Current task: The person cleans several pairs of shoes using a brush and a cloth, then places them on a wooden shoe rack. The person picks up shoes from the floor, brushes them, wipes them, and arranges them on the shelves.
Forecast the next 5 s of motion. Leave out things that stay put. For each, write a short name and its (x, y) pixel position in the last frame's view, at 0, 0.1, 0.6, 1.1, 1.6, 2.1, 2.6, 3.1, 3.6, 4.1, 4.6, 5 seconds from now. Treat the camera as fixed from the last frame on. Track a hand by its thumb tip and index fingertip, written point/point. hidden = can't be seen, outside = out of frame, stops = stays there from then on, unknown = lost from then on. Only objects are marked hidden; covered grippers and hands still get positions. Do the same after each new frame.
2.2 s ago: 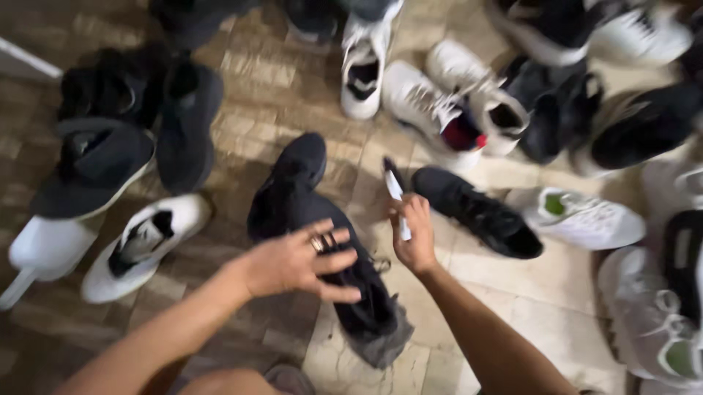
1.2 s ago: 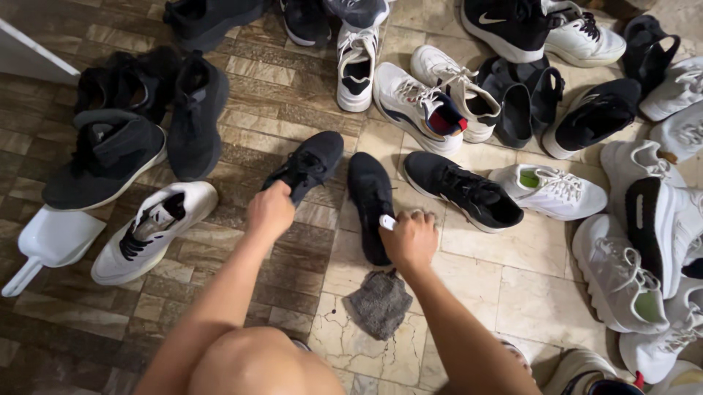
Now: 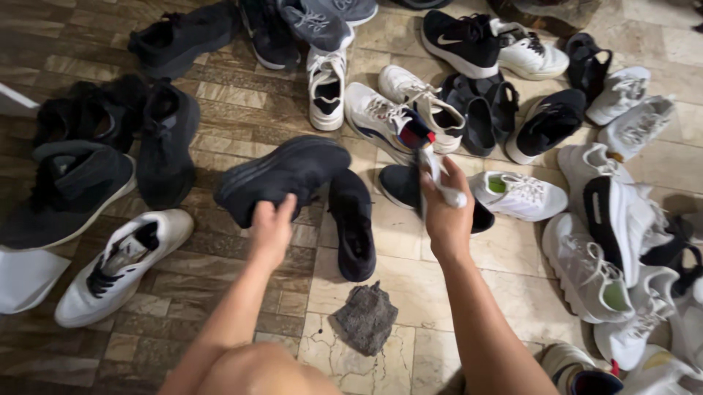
white hand brush with black bristles: (433, 171) (368, 172) (384, 155) (308, 168) (299, 238) (240, 229) (336, 170) (450, 173) (446, 245) (448, 251) stops
all-black sneaker (left foot): (283, 178) (283, 177) (278, 181) (291, 181) (252, 179) (267, 185) (289, 186) (275, 174) (297, 195) (305, 199) (301, 198) (302, 193)
all-black sneaker (right foot): (353, 225) (353, 225) (353, 225) (353, 225) (353, 225) (353, 225) (353, 225) (353, 225) (353, 225) (344, 184) stops
left hand: (292, 201)/(287, 200) (305, 208)/(299, 206) (287, 201)/(280, 189) (251, 196)/(268, 196) (208, 197)/(237, 180) (298, 216)/(294, 197) (306, 228)/(302, 218) (254, 191)/(265, 194) (283, 215)/(273, 204) (314, 241)/(303, 213) (329, 240)/(304, 217) (332, 229)/(322, 214)
right hand: (413, 187)/(420, 170) (392, 193)/(386, 183) (368, 162)/(366, 138) (338, 211)/(331, 196) (315, 247)/(308, 235) (313, 233)/(298, 208) (331, 180)/(324, 155) (432, 176)/(439, 174) (419, 267)/(441, 237) (361, 240)/(376, 211) (339, 243)/(365, 209) (347, 229)/(362, 209)

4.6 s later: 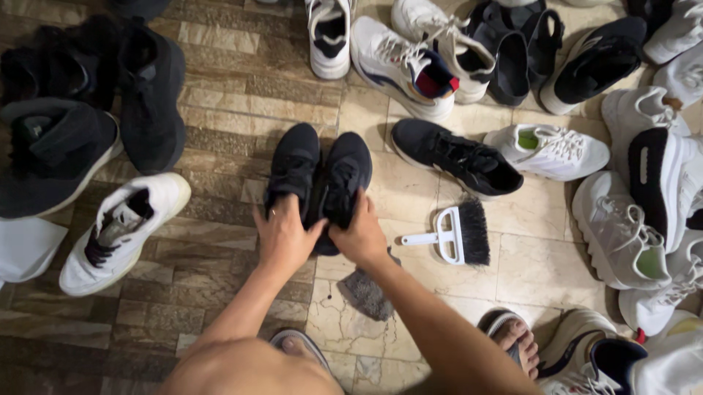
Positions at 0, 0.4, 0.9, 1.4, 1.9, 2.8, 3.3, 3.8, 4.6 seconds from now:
all-black sneaker (left foot): (293, 173) (295, 168) (287, 168) (256, 100) hidden hidden hidden hidden hidden
all-black sneaker (right foot): (344, 187) (346, 183) (337, 171) hidden hidden hidden hidden hidden hidden
left hand: (324, 222)/(296, 196) (329, 211)/(317, 194) (327, 221)/(299, 201) (301, 207)/(286, 204) unknown
right hand: (335, 225)/(366, 186) (345, 209)/(363, 187) (340, 211)/(355, 179) (322, 188)/(358, 162) unknown

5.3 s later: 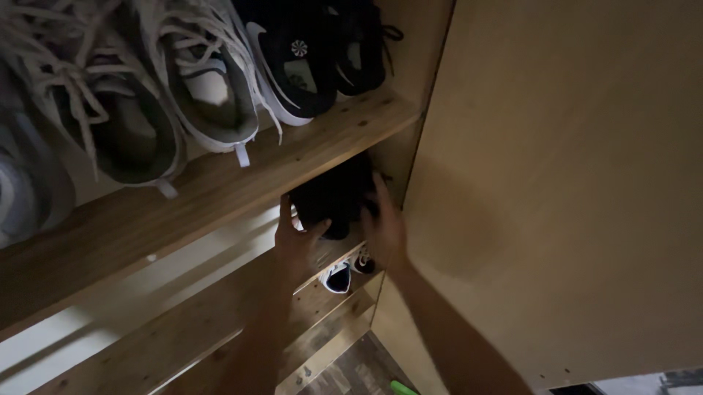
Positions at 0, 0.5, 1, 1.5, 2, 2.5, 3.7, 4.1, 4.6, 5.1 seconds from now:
all-black sneaker (left foot): (316, 203) (324, 195) (304, 202) (304, 202) (304, 202) (304, 202) (347, 182) (335, 229) (412, 350) (427, 340)
all-black sneaker (right foot): (354, 187) (363, 179) (358, 196) (358, 196) (358, 196) (358, 196) (367, 176) (377, 223) (469, 340) (487, 335)
white-grey laced running shoe (left foot): (104, 99) (104, 99) (104, 99) (104, 99) (104, 99) (104, 99) (21, 99) (197, 352) (308, 172) (303, 177)
white-grey laced running shoe (right foot): (207, 75) (207, 75) (207, 75) (207, 75) (207, 75) (207, 75) (174, 97) (282, 352) (359, 159) (350, 161)
left hand: (329, 222)/(284, 191) (337, 221)/(291, 180) (317, 339)/(288, 305) outside outside (110, 337)/(34, 288) (81, 228)/(63, 234) outside (347, 194)/(331, 199) (346, 190)/(337, 191)
right hand: (366, 212)/(378, 175) (363, 217)/(366, 191) (356, 334)/(359, 319) outside outside (380, 357)/(381, 345) (353, 201)/(378, 172) (390, 260)/(403, 228) (463, 373)/(483, 350) (483, 369)/(498, 351)

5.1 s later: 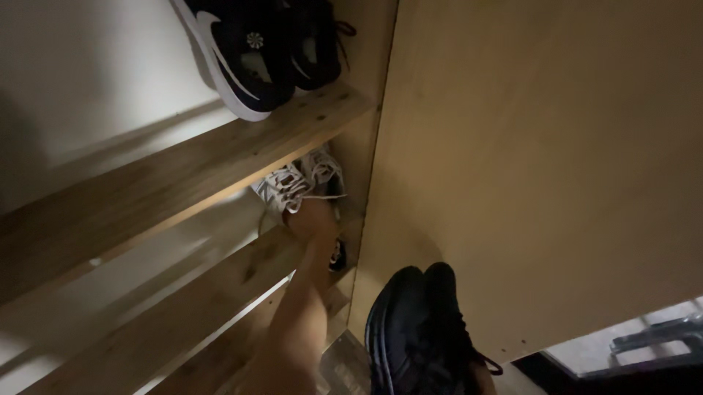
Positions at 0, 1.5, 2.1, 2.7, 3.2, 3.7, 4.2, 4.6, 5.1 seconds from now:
all-black sneaker (left foot): (398, 335) (411, 338) (361, 255) (202, 16) (208, 19) (193, 145) stops
all-black sneaker (right foot): (447, 324) (469, 323) (425, 223) outside outside outside (245, 125) stops
white-grey laced running shoe (left foot): (281, 189) hidden (227, 232) stops
white-grey laced running shoe (right foot): (323, 173) (290, 196) stops
pair of black Nike sneakers with white soles: (269, 53) (231, 15) outside (41, 40) (40, 43) outside outside outside (51, 193)
left hand: (320, 200)/(312, 201) outside (102, 21)/(63, 3) (116, 76)/(65, 54) (126, 68)/(77, 52) (87, 108)/outside (103, 142)/(59, 118) (109, 145)/(71, 127) (243, 309)/(237, 296)
right hand: (450, 360)/(464, 343) (469, 357)/(482, 334) (442, 269)/(459, 229) (301, 51)/(309, 5) (297, 50)/outside (274, 66)/(294, 26) (154, 112)/(162, 80) (189, 122)/(179, 88) (331, 206)/(338, 195)

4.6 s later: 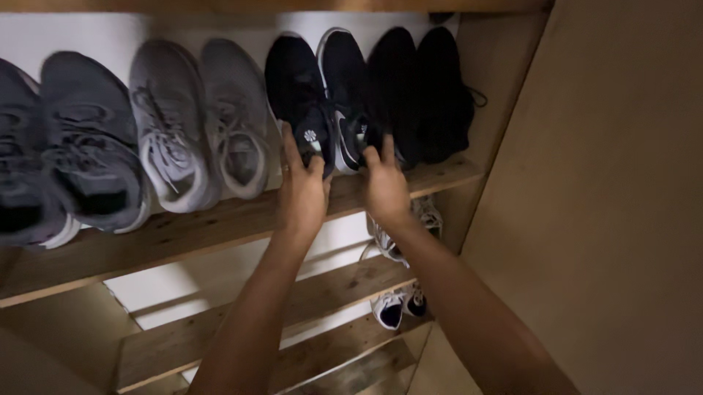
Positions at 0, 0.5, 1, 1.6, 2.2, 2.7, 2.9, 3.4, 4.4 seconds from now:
white-grey laced running shoe (left foot): (387, 241) (387, 241) (387, 241) (399, 236) (368, 267) stops
white-grey laced running shoe (right foot): (425, 217) (425, 217) (425, 240) (430, 253) (311, 328) (308, 347) (314, 335) (310, 333) (313, 344)
pair of black Nike sneakers with white soles: (324, 101) (321, 197) stops
left hand: (330, 180)/(319, 167) (366, 306)/(362, 296) (397, 290)/(379, 260) (393, 261)/(389, 237) (295, 323)/(289, 319) (321, 312)/(319, 305) (318, 305)/(318, 303) (294, 316)/(301, 305) (316, 311)/(313, 307)
right hand: (364, 174)/(366, 155) (428, 251)/(435, 244) (435, 241)/(437, 229) (449, 279)/(450, 268) (342, 323)/(341, 314) (337, 291)/(333, 290) (337, 293)/(330, 282) (333, 304)/(332, 300) (318, 316)/(318, 297)

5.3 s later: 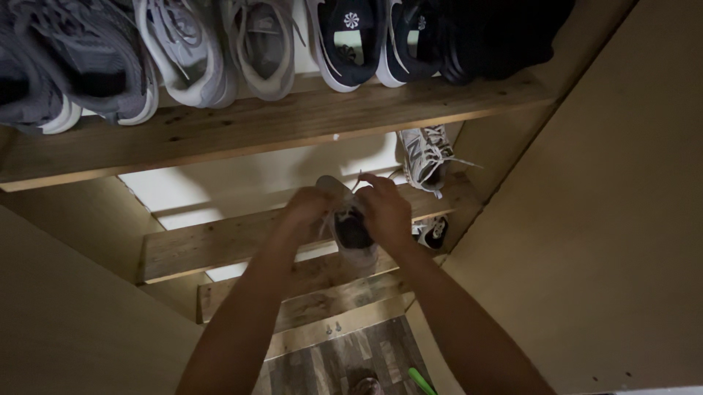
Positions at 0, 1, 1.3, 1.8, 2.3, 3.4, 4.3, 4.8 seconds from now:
white-grey laced running shoe (left foot): (425, 158) (425, 158) (425, 158) (447, 130) (471, 138) (473, 146) (465, 141) (457, 106)
white-grey laced running shoe (right foot): (349, 222) (369, 205) (449, 190) (507, 158) (487, 141) (498, 144) (501, 134) (502, 107)
left hand: (339, 196)/(342, 200) (363, 235)/(351, 200) (429, 235)/(422, 190) (435, 165)/(405, 128) (445, 161)/(432, 137) (452, 172)/(441, 140) (440, 173)/(426, 138) (391, 326)/(386, 289)
right hand: (360, 200)/(358, 194) (378, 245)/(392, 218) (430, 243)/(462, 212) (511, 196)/(516, 169) (482, 160)/(493, 140) (472, 183)/(476, 175) (482, 186)/(499, 170) outside/(470, 385)

